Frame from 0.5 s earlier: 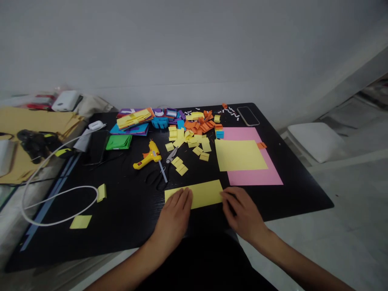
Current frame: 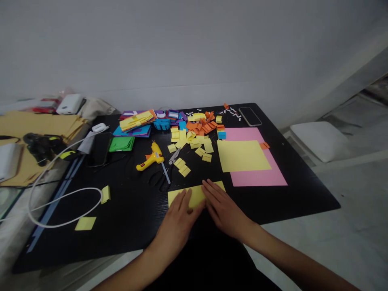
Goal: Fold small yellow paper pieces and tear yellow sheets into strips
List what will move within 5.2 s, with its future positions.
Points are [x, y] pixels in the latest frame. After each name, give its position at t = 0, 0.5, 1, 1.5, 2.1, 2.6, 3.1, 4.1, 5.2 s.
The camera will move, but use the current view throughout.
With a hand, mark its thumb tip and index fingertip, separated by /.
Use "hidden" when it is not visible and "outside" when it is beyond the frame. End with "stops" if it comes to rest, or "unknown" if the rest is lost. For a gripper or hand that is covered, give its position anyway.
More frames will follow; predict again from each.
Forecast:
folded yellow paper sheet: [196, 196] [196, 198] [196, 198] [198, 195] [198, 197] [197, 193] [196, 199] [189, 191] [193, 178]
left hand: [184, 214]/[204, 201] [175, 226]/[190, 211] [163, 225]/[169, 217] [177, 217]/[183, 212] [177, 217]/[182, 214] [196, 206]/[197, 211] [173, 214]/[172, 221] [173, 162]/[169, 163] [172, 164]/[170, 165]
right hand: [209, 204]/[198, 187] [209, 203]/[199, 187] [210, 203]/[199, 187] [192, 210]/[192, 214] [235, 200]/[237, 206] [209, 201]/[207, 205] [210, 201]/[208, 205] [202, 195]/[198, 200] [195, 163]/[197, 170]

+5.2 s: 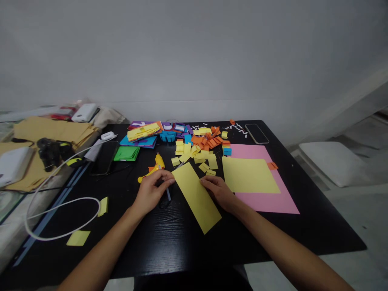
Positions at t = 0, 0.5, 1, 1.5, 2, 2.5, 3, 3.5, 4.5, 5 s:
folded yellow paper sheet: [196, 196] [196, 197] [196, 198] [195, 209] [201, 226] [180, 193] [199, 222] [176, 189] [185, 221] [192, 207]
left hand: [174, 180]/[173, 180] [169, 174]/[170, 171] [170, 175]/[169, 172] [174, 177]/[177, 174] [187, 194]/[187, 199] [165, 170]/[163, 175] [188, 190]/[186, 195] [164, 170]/[163, 173] [184, 203]/[184, 207] [173, 199]/[172, 203]
right hand: [198, 181]/[200, 188] [198, 181]/[198, 188] [198, 182]/[200, 189] [194, 191]/[196, 198] [191, 202]/[193, 204] [207, 194]/[207, 194] [193, 201]/[195, 202] [203, 194]/[204, 195] [193, 204]/[192, 201] [199, 194]/[198, 191]

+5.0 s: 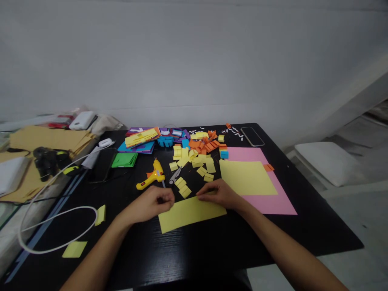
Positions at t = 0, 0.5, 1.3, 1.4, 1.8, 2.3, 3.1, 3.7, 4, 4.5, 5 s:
folded yellow paper sheet: [191, 213] [193, 186] [185, 180] [184, 180] [184, 178] [183, 178] [185, 182] [189, 181] [189, 182] [188, 178] [189, 176]
left hand: [171, 205]/[171, 209] [163, 178]/[161, 177] [162, 173]/[159, 163] [163, 173]/[159, 164] [161, 171]/[158, 165] [160, 170]/[157, 166] [162, 171]/[158, 169] [169, 179]/[164, 173] [167, 178]/[157, 170] [171, 184]/[169, 177] [167, 183]/[168, 179]
right hand: [197, 199]/[196, 196] [204, 180]/[205, 179] [214, 184]/[205, 167] [214, 185]/[205, 168] [215, 184]/[206, 167] [214, 179]/[206, 167] [208, 175]/[207, 170] [207, 173]/[209, 174] [209, 172]/[217, 169] [204, 181]/[206, 175] [207, 176]/[209, 174]

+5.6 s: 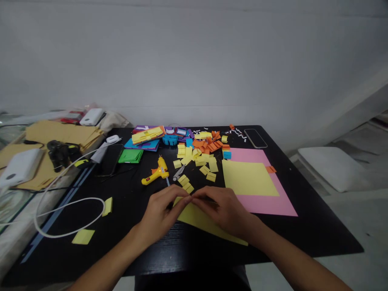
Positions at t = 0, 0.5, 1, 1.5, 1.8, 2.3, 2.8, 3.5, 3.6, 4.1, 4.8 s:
folded yellow paper sheet: [203, 220] [197, 225] [199, 223] [202, 222] [200, 223] [201, 222] [199, 222] [201, 229] [200, 229] [195, 230] [194, 228]
left hand: [189, 199]/[192, 200] [174, 209]/[173, 217] [191, 235]/[198, 220] [196, 239]/[200, 219] [192, 235]/[200, 219] [192, 236]/[199, 220] [192, 236]/[197, 219] [193, 231]/[196, 224] [197, 224]/[197, 227] [185, 215]/[181, 224] [156, 210]/[151, 225]
right hand: [193, 201]/[190, 201] [222, 208]/[223, 214] [207, 228]/[194, 217] [226, 218]/[217, 207] [216, 222]/[200, 215] [215, 213]/[212, 209] [207, 203]/[210, 210] [215, 208]/[218, 215] [210, 215]/[211, 222] [208, 216]/[208, 223] [204, 230]/[205, 215]

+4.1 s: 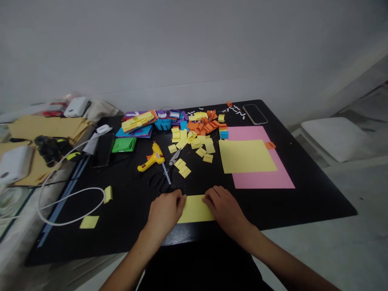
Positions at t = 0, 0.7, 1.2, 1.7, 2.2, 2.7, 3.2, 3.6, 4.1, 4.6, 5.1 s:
folded yellow paper sheet: [194, 209] [193, 207] [190, 208] [182, 209] [178, 202] [181, 197] [180, 198] [181, 199] [192, 205] [194, 207] [197, 188]
left hand: [183, 196]/[180, 204] [154, 194]/[151, 207] [148, 184]/[156, 188] [162, 171]/[167, 174] [164, 171]/[162, 160] [162, 169]/[163, 173] [165, 168]/[170, 161] [170, 169]/[170, 170] [174, 174]/[166, 198] [183, 176]/[187, 176] [188, 163]/[192, 152]
right hand: [205, 195]/[206, 201] [202, 208]/[202, 195] [206, 194]/[202, 196] [207, 183]/[195, 187] [198, 182]/[196, 173] [196, 178]/[196, 167] [196, 174]/[202, 167] [195, 175]/[203, 168] [195, 173]/[197, 169] [194, 174]/[198, 169] [190, 154]/[195, 154]

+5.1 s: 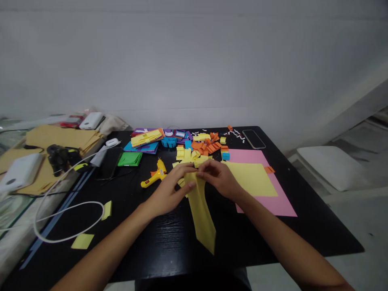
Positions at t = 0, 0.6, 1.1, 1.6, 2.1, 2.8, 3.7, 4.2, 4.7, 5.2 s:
folded yellow paper sheet: [201, 209] [192, 201] [192, 200] [193, 214] [192, 219] [185, 184] [185, 166] [181, 164] [179, 161] [175, 154]
left hand: [193, 182]/[198, 172] [187, 167]/[189, 170] [187, 168]/[187, 173] [188, 163]/[188, 168] [186, 160]/[184, 165] [174, 145]/[174, 157] [171, 143]/[174, 150] [162, 141]/[166, 148] [169, 142]/[169, 148] unknown
right hand: [196, 174]/[200, 174] [191, 167]/[191, 165] [190, 169]/[190, 169] [191, 163]/[192, 165] [192, 159]/[193, 161] [201, 147]/[201, 146] [196, 148]/[195, 148] [198, 147]/[197, 148] [192, 152]/[196, 160] [188, 158]/[188, 163]

